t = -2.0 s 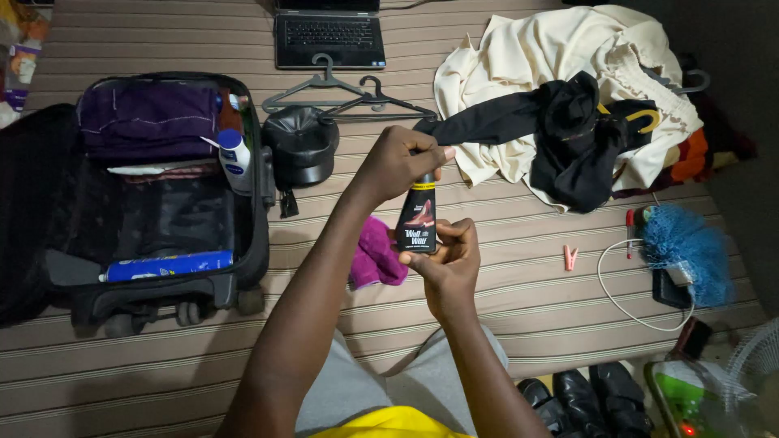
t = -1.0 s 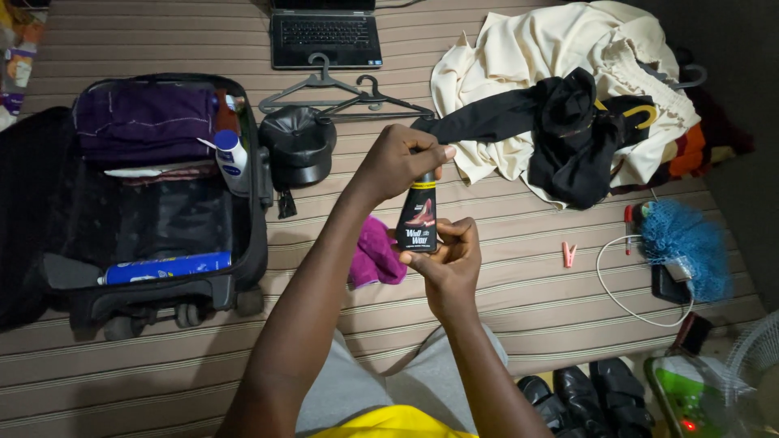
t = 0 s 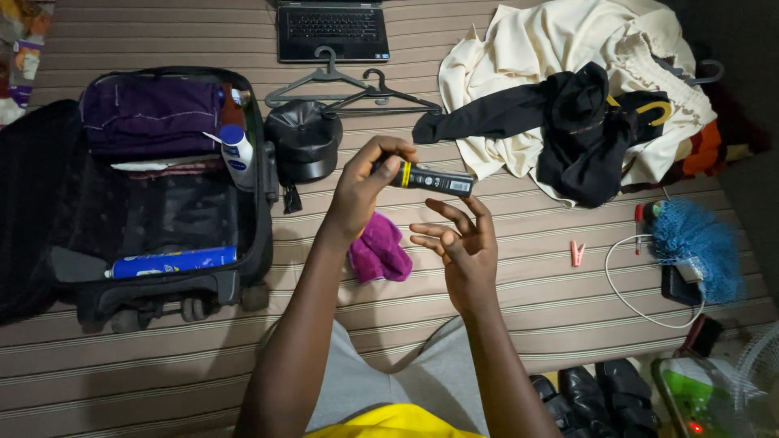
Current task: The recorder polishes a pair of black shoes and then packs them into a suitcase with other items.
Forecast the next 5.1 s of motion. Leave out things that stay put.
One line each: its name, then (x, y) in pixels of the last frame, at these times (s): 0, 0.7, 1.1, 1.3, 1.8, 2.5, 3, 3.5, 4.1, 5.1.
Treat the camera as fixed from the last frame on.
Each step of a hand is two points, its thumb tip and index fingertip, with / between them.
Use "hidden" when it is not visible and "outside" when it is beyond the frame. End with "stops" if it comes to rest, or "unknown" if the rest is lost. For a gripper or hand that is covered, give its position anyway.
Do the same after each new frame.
black shoe polish bottle with yellow band: (426, 179) (421, 197) (422, 197) (423, 198) (409, 199) (393, 180) (382, 178) (392, 189) (414, 222) (455, 267)
purple cloth: (380, 249) (380, 249) (380, 249) (380, 249) (380, 249) (380, 249) (367, 244) (421, 263) (472, 325) (484, 398)
left hand: (395, 159)/(409, 153) (390, 195)/(402, 173) (391, 199)/(398, 174) (392, 199)/(395, 173) (384, 171)/(389, 168) (368, 153)/(369, 141) (357, 157)/(359, 147) (379, 182)/(367, 155) (400, 218)/(385, 196) (451, 275)/(445, 252)
right hand: (448, 232)/(461, 191) (447, 219)/(462, 179) (446, 219)/(462, 177) (446, 221)/(463, 177) (432, 225)/(442, 201) (403, 260)/(401, 244) (380, 282)/(374, 265) (425, 262)/(434, 242) (488, 262)/(486, 245) (499, 278)/(510, 249)

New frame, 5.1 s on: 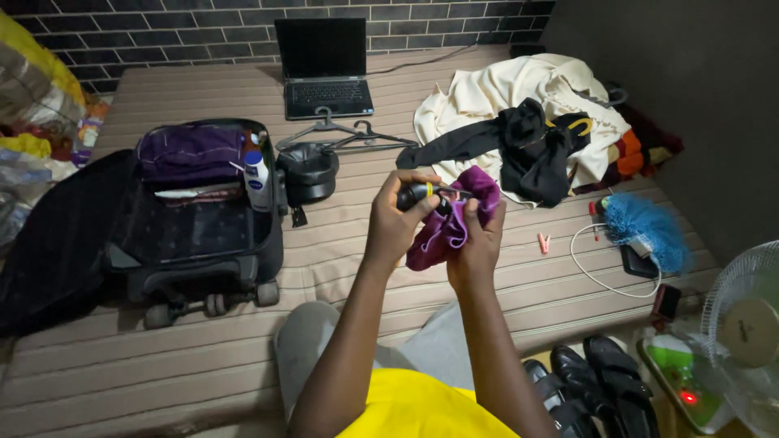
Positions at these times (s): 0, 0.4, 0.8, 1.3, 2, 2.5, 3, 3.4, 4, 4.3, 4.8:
black shoe polish bottle with yellow band: (437, 193) (434, 193) (436, 189) (449, 197) (418, 209) (427, 211) (440, 217) (434, 215) (431, 216) (426, 212) (439, 220)
purple cloth: (455, 220) (455, 218) (450, 212) (463, 217) (461, 222) (451, 204) (462, 216) (465, 210) (449, 203) (455, 208) (461, 220)
left hand: (435, 200)/(428, 182) (436, 200)/(425, 182) (439, 197)/(433, 178) (452, 210)/(451, 183) (420, 188)/(391, 172) (428, 183)/(403, 187) (439, 210)/(434, 199) (433, 226)/(423, 201) (427, 199)/(406, 213) (436, 196)/(422, 203) (446, 237)/(441, 209)
right hand: (471, 203)/(478, 185) (473, 199)/(472, 193) (472, 199)/(469, 179) (486, 200)/(480, 187) (479, 208)/(478, 201) (432, 224)/(443, 201) (472, 201)/(473, 199) (480, 198)/(475, 197) (430, 235)/(443, 200) (440, 221)/(450, 201) (470, 203)/(470, 209)

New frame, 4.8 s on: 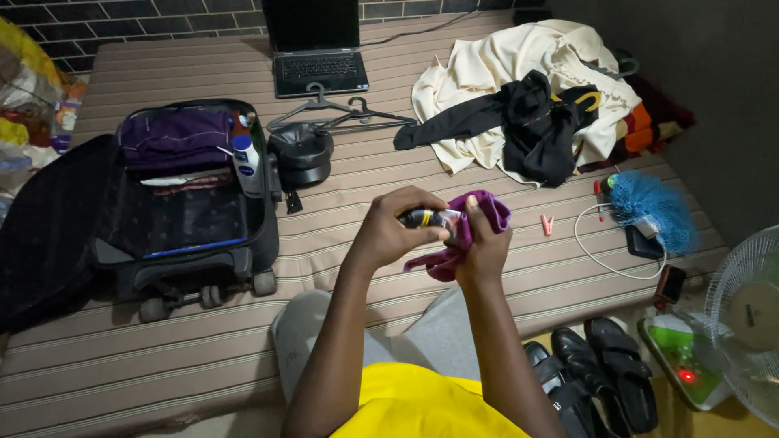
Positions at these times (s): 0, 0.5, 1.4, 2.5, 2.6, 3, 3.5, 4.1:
black shoe polish bottle with yellow band: (438, 220) (440, 217) (426, 223) (439, 212) (435, 207) (440, 209) (438, 203) (445, 211)
purple cloth: (466, 230) (478, 219) (460, 222) (490, 219) (486, 217) (465, 225) (466, 229) (457, 243)
left hand: (445, 239)/(441, 209) (442, 237)/(440, 203) (429, 203)/(421, 206) (437, 227)/(427, 204) (434, 211)/(421, 196) (434, 192)/(418, 210) (447, 214)/(439, 196) (452, 233)/(451, 198)
right hand: (471, 202)/(471, 207) (494, 197)/(492, 194) (436, 223)/(446, 200) (506, 199)/(501, 194) (494, 211)/(492, 192) (440, 227)/(450, 198) (478, 201)/(472, 197) (486, 204)/(472, 201)

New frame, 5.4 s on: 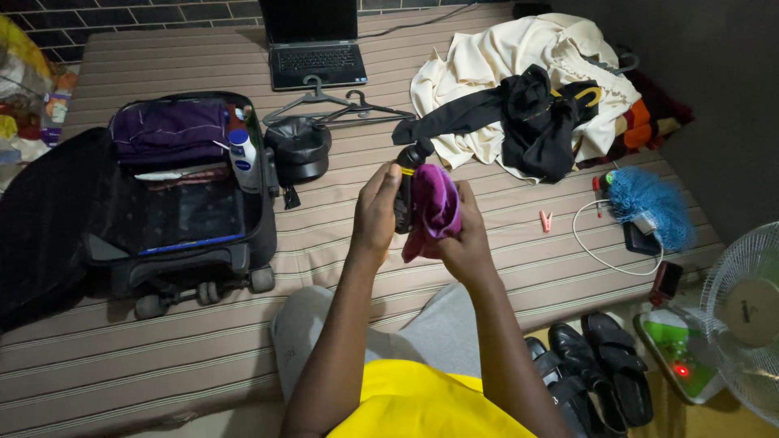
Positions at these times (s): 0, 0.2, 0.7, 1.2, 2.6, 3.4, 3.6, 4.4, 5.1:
black shoe polish bottle with yellow band: (405, 191) (404, 192) (412, 192) (398, 182) (417, 188) (435, 206) (445, 213) (440, 192) (472, 194)
purple cloth: (435, 211) (436, 222) (438, 219) (437, 234) (439, 234) (478, 198) (462, 216) (418, 177) (396, 196)
left hand: (392, 167)/(415, 171) (389, 167)/(412, 171) (400, 171)/(422, 179) (382, 165)/(397, 163) (402, 172)/(412, 154) (417, 187)/(444, 175) (428, 194)/(457, 177) (435, 190)/(441, 182) (406, 188)/(369, 139)
right hand: (430, 229)/(423, 206) (424, 238)/(427, 198) (421, 231)/(430, 199) (422, 239)/(427, 217) (429, 253)/(429, 228) (484, 202)/(520, 194) (467, 204)/(481, 199) (428, 232)/(445, 184) (457, 216)/(470, 188)

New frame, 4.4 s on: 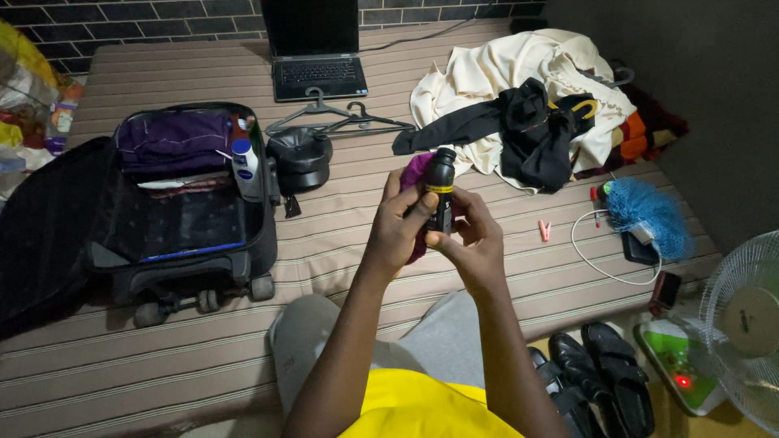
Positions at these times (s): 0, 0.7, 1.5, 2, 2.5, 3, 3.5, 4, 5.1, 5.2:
black shoe polish bottle with yellow band: (439, 197) (471, 199) (458, 196) (458, 198) (456, 203) (444, 207) (448, 203) (451, 200) (437, 185) (437, 185)
purple cloth: (417, 183) (396, 201) (429, 193) (425, 198) (424, 196) (419, 218) (418, 217) (414, 222) (379, 204) (378, 203)
left hand: (434, 195)/(440, 187) (405, 194)/(369, 145) (451, 203)/(439, 168) (448, 200)/(434, 174) (443, 190)/(426, 173) (422, 179)/(422, 181) (433, 193)/(424, 192) (430, 199)/(416, 199) (372, 172)/(360, 168) (372, 172)/(360, 168)
right hand: (428, 236)/(444, 189) (457, 220)/(469, 193) (440, 225)/(451, 184) (433, 229)/(451, 179) (429, 233)/(453, 186) (438, 231)/(438, 193) (443, 224)/(441, 191) (441, 223)/(442, 189) (426, 205)/(435, 179) (422, 204)/(429, 178)

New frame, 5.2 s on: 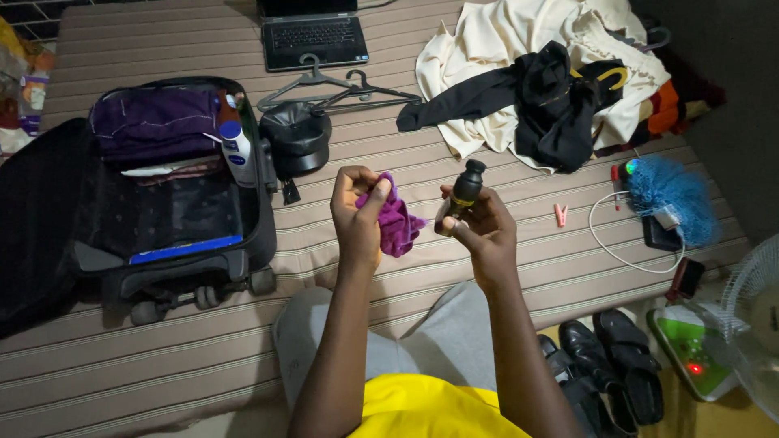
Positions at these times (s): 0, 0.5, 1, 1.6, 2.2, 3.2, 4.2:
black shoe polish bottle with yellow band: (461, 200) (449, 171) (418, 154) (380, 154) (376, 162) (374, 163) (368, 180)
purple cloth: (394, 219) (381, 193) (363, 181) (344, 189) (346, 176) (346, 175) (330, 200)
left hand: (387, 183)/(373, 179) (374, 163)/(364, 159) (346, 144)/(344, 147) (341, 169)/(328, 154) (345, 167)/(331, 155) (348, 176)/(333, 159) (388, 176)/(378, 156)
right hand: (445, 222)/(452, 190) (434, 202)/(447, 175) (410, 183)/(416, 156) (377, 179)/(380, 158) (375, 184)/(374, 164) (380, 189)/(381, 165) (426, 196)/(438, 170)

